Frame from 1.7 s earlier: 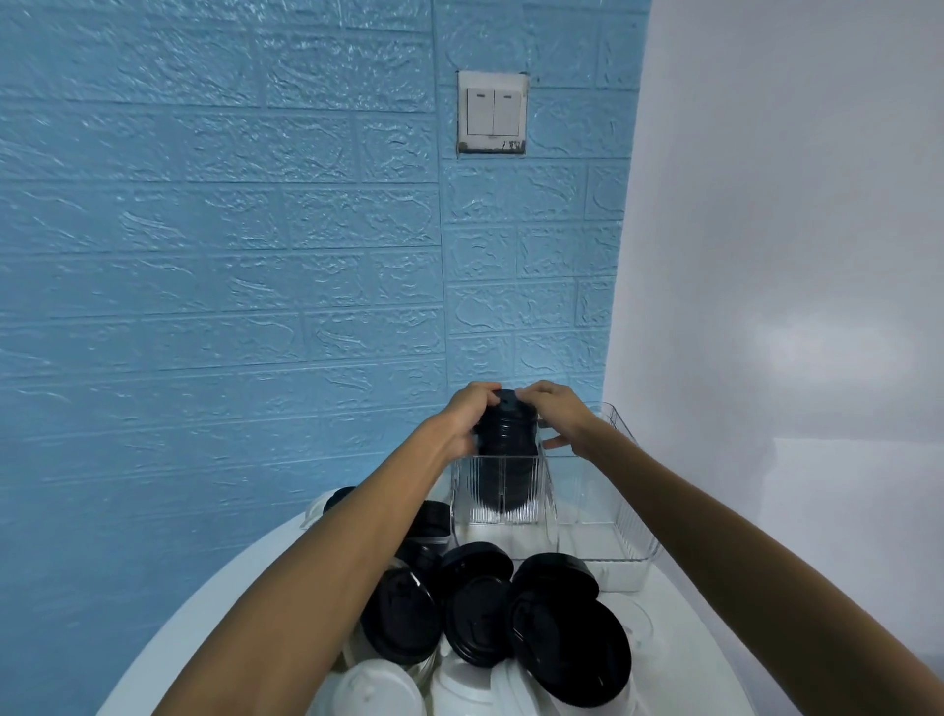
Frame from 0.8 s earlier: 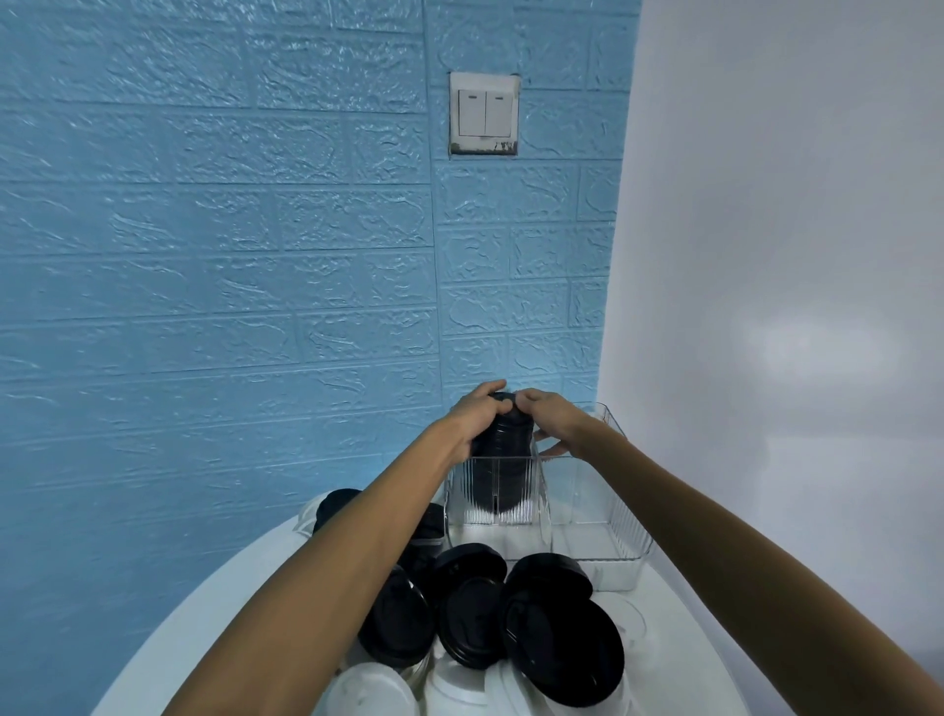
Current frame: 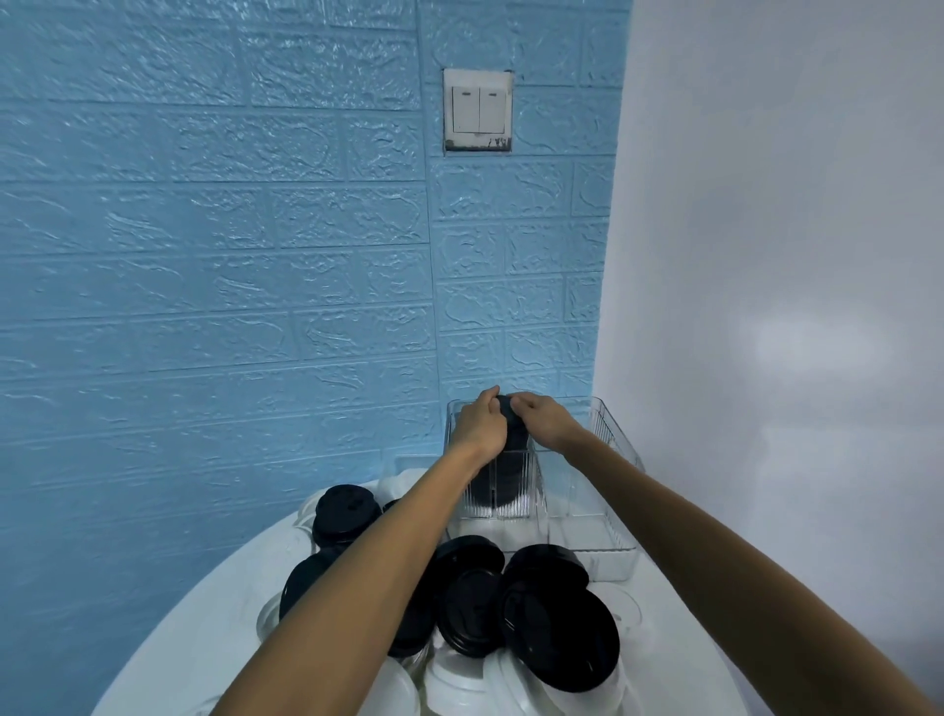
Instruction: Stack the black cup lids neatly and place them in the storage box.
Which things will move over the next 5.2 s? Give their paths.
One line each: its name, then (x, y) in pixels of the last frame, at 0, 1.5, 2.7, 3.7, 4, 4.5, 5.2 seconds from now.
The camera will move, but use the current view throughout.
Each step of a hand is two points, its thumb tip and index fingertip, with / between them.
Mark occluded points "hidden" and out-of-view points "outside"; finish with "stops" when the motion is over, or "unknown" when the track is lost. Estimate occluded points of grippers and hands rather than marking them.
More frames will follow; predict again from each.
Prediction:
tall stack of black cup lids: (501, 449) (495, 479) stops
stack of black cup lids: (565, 639) (565, 639) (558, 635) outside outside outside outside
left hand: (489, 400)/(494, 384) (296, 338)/(319, 306) outside/(402, 676) outside/(401, 674) outside/(390, 709) outside outside
right hand: (516, 399)/(506, 407) (473, 318)/(456, 312) outside/(544, 610) outside (511, 661)/(513, 659) outside/(560, 617) outside

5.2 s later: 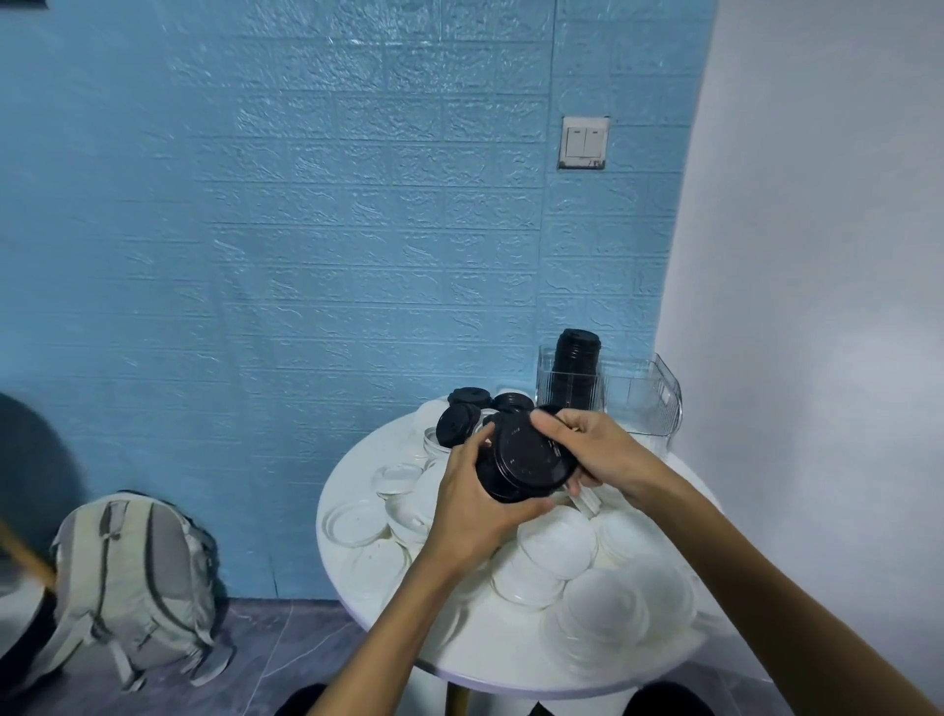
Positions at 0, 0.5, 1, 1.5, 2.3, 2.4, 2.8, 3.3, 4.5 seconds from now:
stack of black cup lids: (512, 471) (526, 481) (533, 483) (514, 483) (480, 475) (478, 476) (482, 469) stops
black cup lid: (504, 426) (504, 426) (504, 426) (504, 426) (503, 425) (506, 411) (487, 453) (484, 458) hidden
black cup lid: (552, 439) (552, 439) (552, 439) (552, 439) (552, 439) (552, 439) (552, 439) (552, 439) (506, 408)
left hand: (556, 506)/(501, 422) (576, 525)/(511, 416) (582, 524)/(530, 430) (551, 512)/(518, 452) (518, 499)/(478, 442) (515, 501)/(476, 443) (521, 494)/(463, 416) (523, 496)/(486, 432) (523, 492)/(477, 440)
right hand: (533, 409)/(545, 444) (507, 441)/(507, 445) (507, 476)/(502, 448) (531, 429)/(533, 437) (482, 444)/(492, 401) (475, 429)/(495, 393) (469, 477)/(464, 433) (472, 458)/(474, 431) (510, 416)/(506, 409)

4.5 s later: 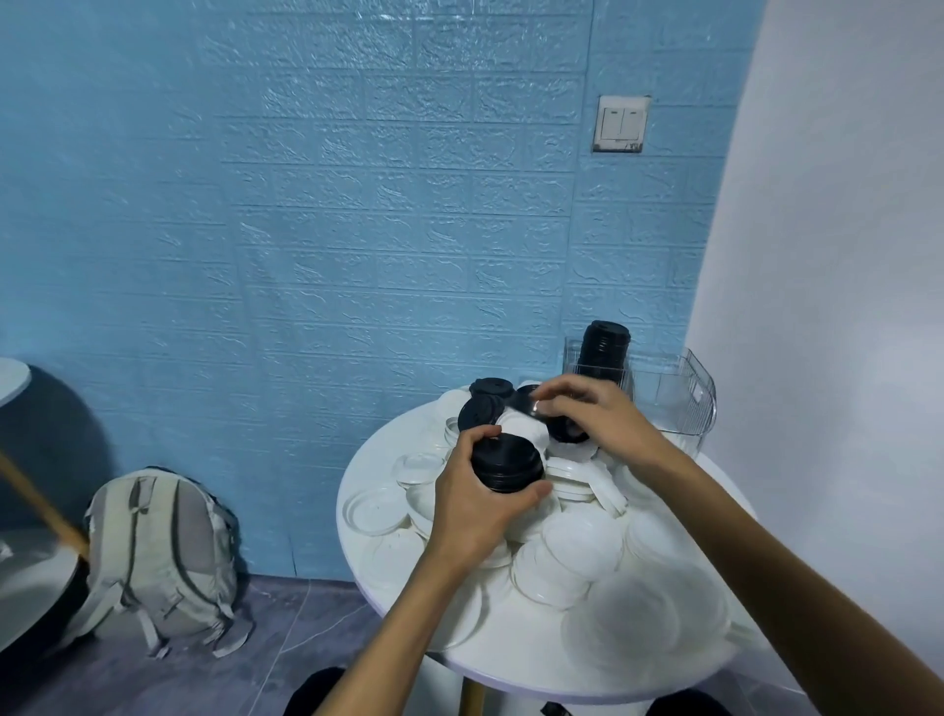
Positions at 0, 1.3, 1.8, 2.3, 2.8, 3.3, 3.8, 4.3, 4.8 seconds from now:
stack of black cup lids: (507, 464) (502, 467) (493, 461) (505, 454) (513, 452) (517, 456) (526, 453) stops
black cup lid: (534, 402) (502, 452) hidden hidden hidden hidden hidden hidden hidden
black cup lid: (566, 428) (566, 428) (568, 420) (525, 404) (512, 432) (516, 437) hidden hidden hidden
left hand: (549, 488)/(502, 433) (541, 485)/(497, 444) (537, 487)/(487, 441) (548, 477)/(495, 430) (558, 474)/(502, 408) (564, 480)/(509, 436) (575, 482)/(513, 423) stops
right hand: (538, 410)/(533, 402) (505, 459)/(497, 442) (570, 421)/(569, 401) (548, 405)/(546, 390) (528, 430)/(516, 425) (526, 438)/(519, 419) (514, 435)/(500, 417) (552, 400)/(539, 412) (629, 440)/(629, 421)

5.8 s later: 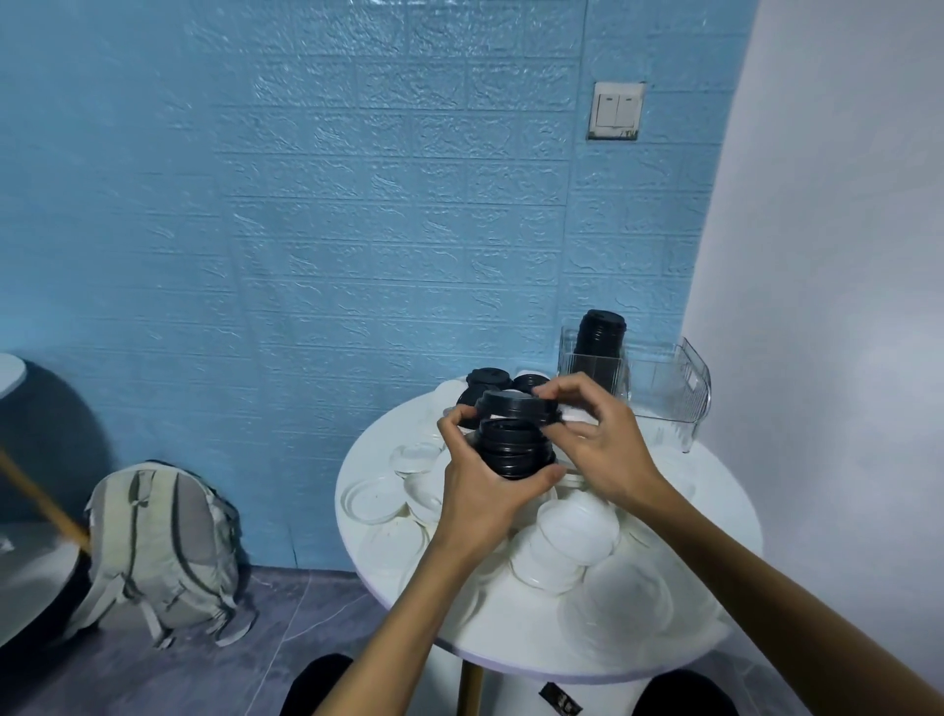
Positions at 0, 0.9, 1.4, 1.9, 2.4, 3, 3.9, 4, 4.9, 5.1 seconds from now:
stack of black cup lids: (515, 449) (473, 451) (442, 444) (453, 452) (466, 450) (454, 441) (460, 434) (468, 438) stops
black cup lid: (516, 406) (466, 431) hidden hidden hidden hidden hidden hidden hidden hidden
black cup lid: (476, 398) (476, 398) (467, 401) (473, 346) (460, 418) (447, 413) hidden hidden hidden hidden
black cup lid: hidden hidden hidden (472, 394) (472, 394) (472, 394) (471, 383) (472, 398) (474, 417) hidden
left hand: (562, 470)/(487, 414) (516, 476)/(465, 430) (487, 469)/(438, 421) (492, 478)/(447, 429) (511, 478)/(447, 392) (493, 467)/(442, 416) (499, 461)/(450, 401) (511, 463)/(451, 397) (516, 473)/(466, 414) (513, 473)/(464, 414)
right hand: (540, 423)/(542, 399) (489, 385)/(493, 370) (463, 426)/(465, 384) (469, 357)/(475, 347) (454, 435)/(447, 408) (470, 367)/(479, 353) (461, 373)/(457, 373) (470, 388)/(456, 395) (513, 348)/(514, 349) (551, 383)/(531, 370)

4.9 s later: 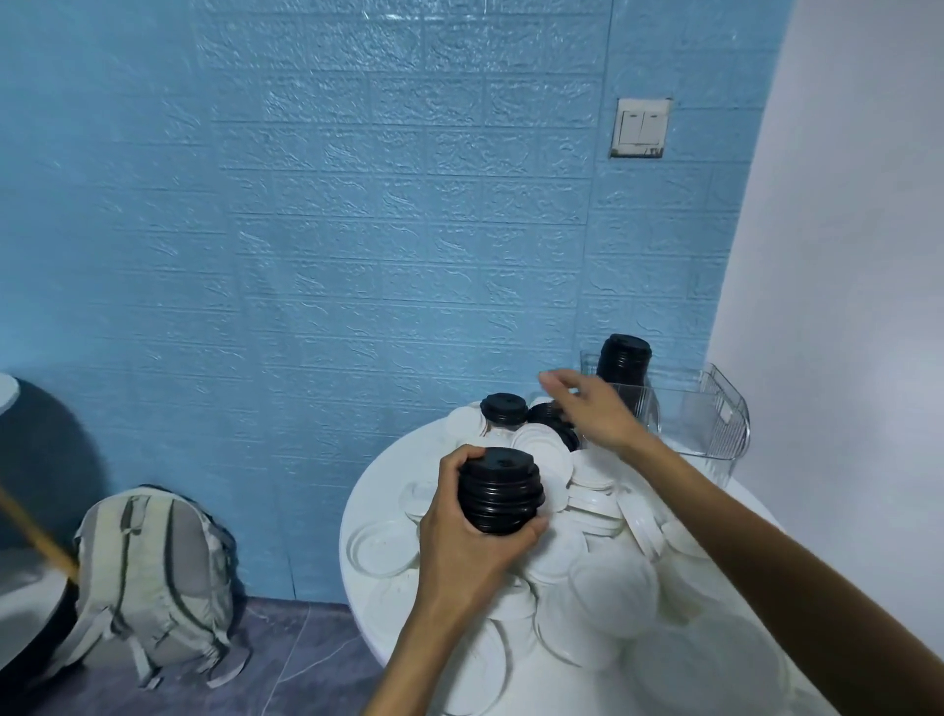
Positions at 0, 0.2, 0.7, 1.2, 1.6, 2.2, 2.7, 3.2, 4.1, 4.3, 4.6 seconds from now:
stack of black cup lids: (500, 492) (495, 490) (492, 486) (505, 486) (525, 502) (535, 494) (514, 386) (482, 365) (488, 366) (502, 365) (512, 395)
black cup lid: (556, 431) (556, 431) (548, 425) (538, 394) (531, 449) (541, 466) (518, 335) hidden hidden hidden hidden
black cup lid: (503, 407) (503, 407) (503, 407) (503, 407) (503, 407) (503, 407) hidden hidden (522, 324) (511, 322) (516, 370)
left hand: (546, 527)/(490, 458) (542, 526)/(487, 458) (537, 525)/(484, 451) (551, 531)/(496, 450) (574, 540)/(509, 451) (583, 531)/(528, 439) (557, 423)/(506, 348) (518, 396)/(474, 334) (522, 397)/(480, 337) (538, 399)/(494, 331) (554, 430)/(486, 347)
right hand: (538, 380)/(536, 379) (574, 415)/(551, 399) (564, 430)/(555, 438) (561, 377)/(537, 381) (530, 412)/(507, 427) (517, 442)/(505, 441) (536, 314)/(502, 348) (497, 393)/(494, 383) (508, 322)/(506, 297) (503, 325)/(493, 291) (507, 381)/(490, 339)

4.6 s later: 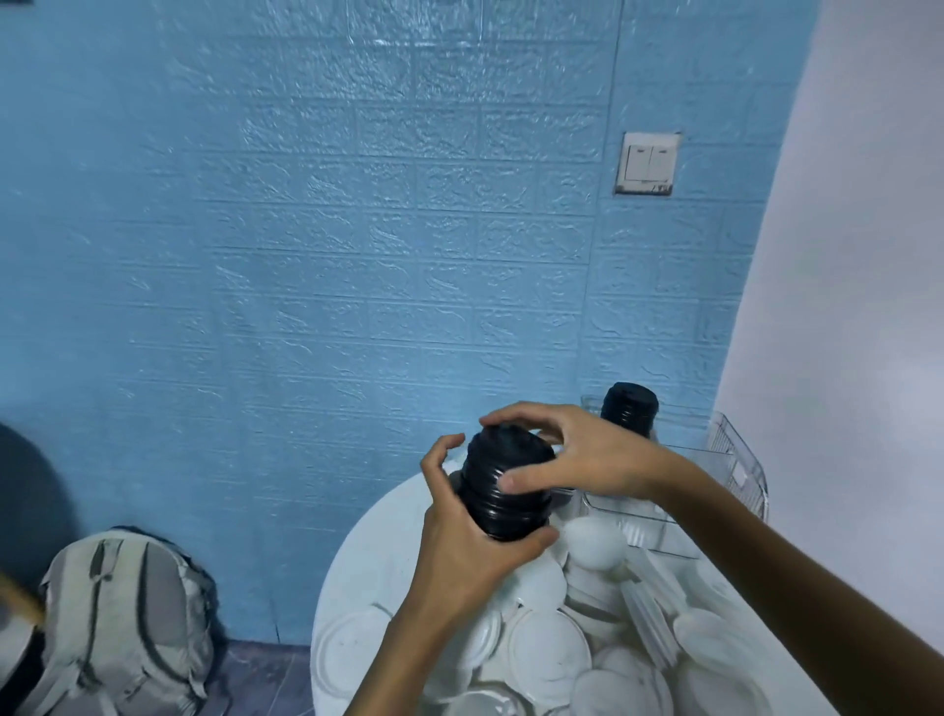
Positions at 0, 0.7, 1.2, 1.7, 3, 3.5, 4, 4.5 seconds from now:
stack of black cup lids: (506, 495) (521, 544) (453, 489) (431, 476) (532, 512) (522, 499) (488, 481) (477, 470)
black cup lid: (510, 452) (524, 507) (456, 460) hidden hidden hidden hidden hidden
black cup lid: hidden (491, 460) (495, 459) (496, 458) (531, 469) (520, 470) (489, 444) (478, 436)
left hand: (554, 536)/(476, 438) (569, 600)/(513, 490) (500, 536)/(438, 443) (469, 518)/(416, 438) (586, 567)/(504, 435) (578, 556)/(506, 436) (538, 534)/(468, 431) (521, 522)/(457, 422)
right hand: (500, 480)/(481, 423) (519, 521)/(501, 466) (476, 420)/(493, 406) (473, 457)/(489, 452) (509, 511)/(491, 455) (496, 517)/(492, 418) (506, 377)/(507, 385) (550, 482)/(532, 452)

